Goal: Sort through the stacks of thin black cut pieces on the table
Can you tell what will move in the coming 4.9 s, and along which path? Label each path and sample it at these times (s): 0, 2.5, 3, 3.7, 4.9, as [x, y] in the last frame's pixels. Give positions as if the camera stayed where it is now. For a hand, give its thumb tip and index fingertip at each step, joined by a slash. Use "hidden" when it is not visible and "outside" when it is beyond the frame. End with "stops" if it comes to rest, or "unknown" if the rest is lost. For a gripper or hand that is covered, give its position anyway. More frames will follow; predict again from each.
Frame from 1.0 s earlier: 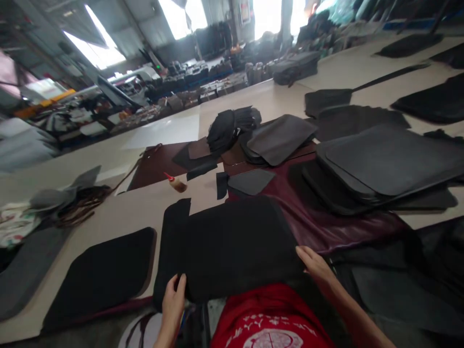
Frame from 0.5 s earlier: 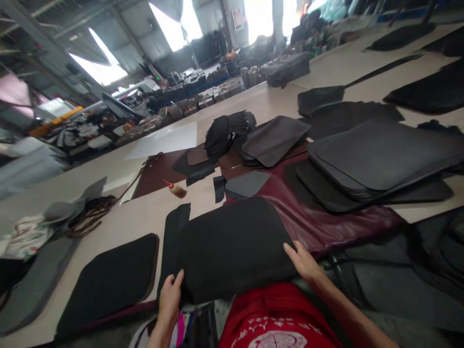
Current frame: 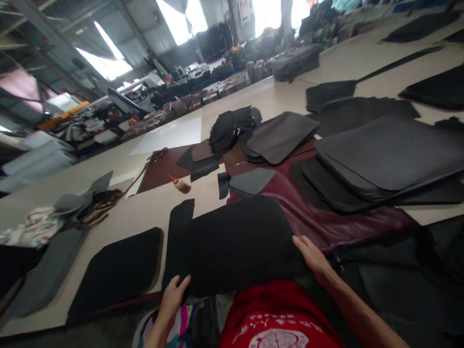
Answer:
stack of thin black rounded panels: [238, 246] [231, 243] [227, 237] [226, 233] [235, 235]

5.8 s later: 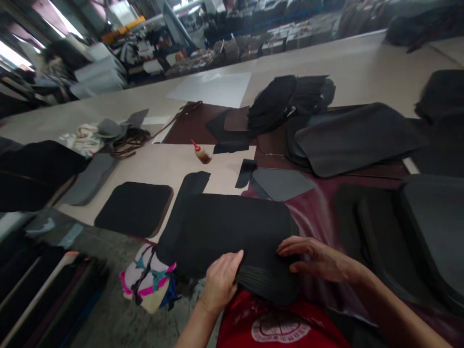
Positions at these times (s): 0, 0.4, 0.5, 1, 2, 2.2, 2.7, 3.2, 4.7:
left hand: [233, 271]/[242, 252] [235, 269]/[244, 253] [236, 268]/[245, 253] [236, 271]/[246, 254] [239, 272]/[243, 250] [240, 272]/[249, 256] [241, 268]/[250, 256] [241, 268]/[248, 251] [238, 268]/[254, 252]
right hand: [291, 273]/[279, 260] [291, 271]/[280, 265] [290, 269]/[280, 264] [287, 265]/[280, 267] [278, 237]/[280, 244] [273, 231]/[272, 235] [293, 271]/[280, 255] [291, 269]/[280, 269] [271, 226]/[268, 225]

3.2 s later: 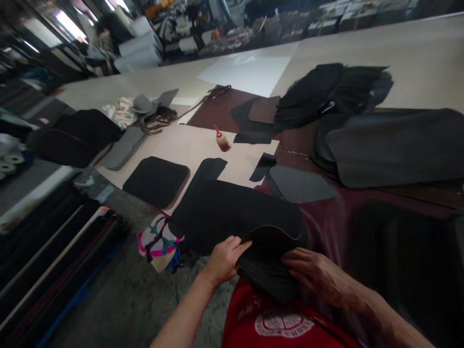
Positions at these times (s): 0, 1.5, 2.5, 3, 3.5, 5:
right hand: [292, 271]/[280, 267] [279, 225]/[276, 224] [284, 238]/[281, 243] [286, 268]/[279, 264] [287, 266]/[276, 265] [289, 277]/[280, 275]

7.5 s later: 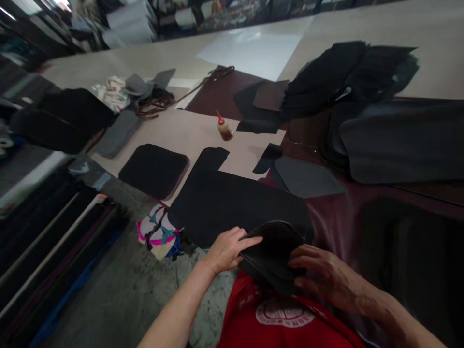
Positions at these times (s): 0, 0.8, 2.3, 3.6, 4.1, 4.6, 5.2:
left hand: [246, 254]/[260, 238] [244, 253]/[261, 240] [243, 253]/[260, 236] [242, 252]/[259, 242] [244, 242]/[252, 217] [246, 245]/[252, 218] [243, 240]/[249, 214]
right hand: [297, 282]/[288, 272] [294, 250]/[292, 244] [300, 284]/[289, 261] [279, 222]/[282, 224] unknown

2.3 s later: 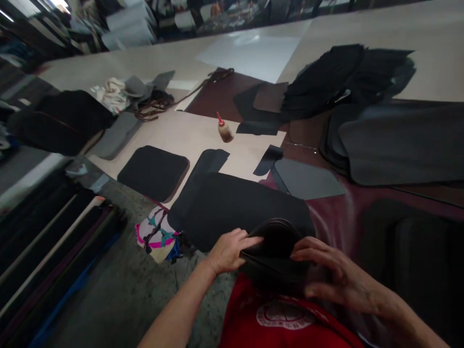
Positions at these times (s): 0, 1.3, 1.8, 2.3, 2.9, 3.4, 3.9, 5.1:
left hand: [245, 256]/[262, 239] [243, 254]/[261, 244] [246, 245]/[254, 219] [248, 248]/[254, 220] [245, 242]/[251, 216] [251, 243]/[247, 240] [245, 242]/[249, 239] [246, 242]/[249, 240]
right hand: [305, 288]/[293, 265] [281, 224]/[284, 226] unknown

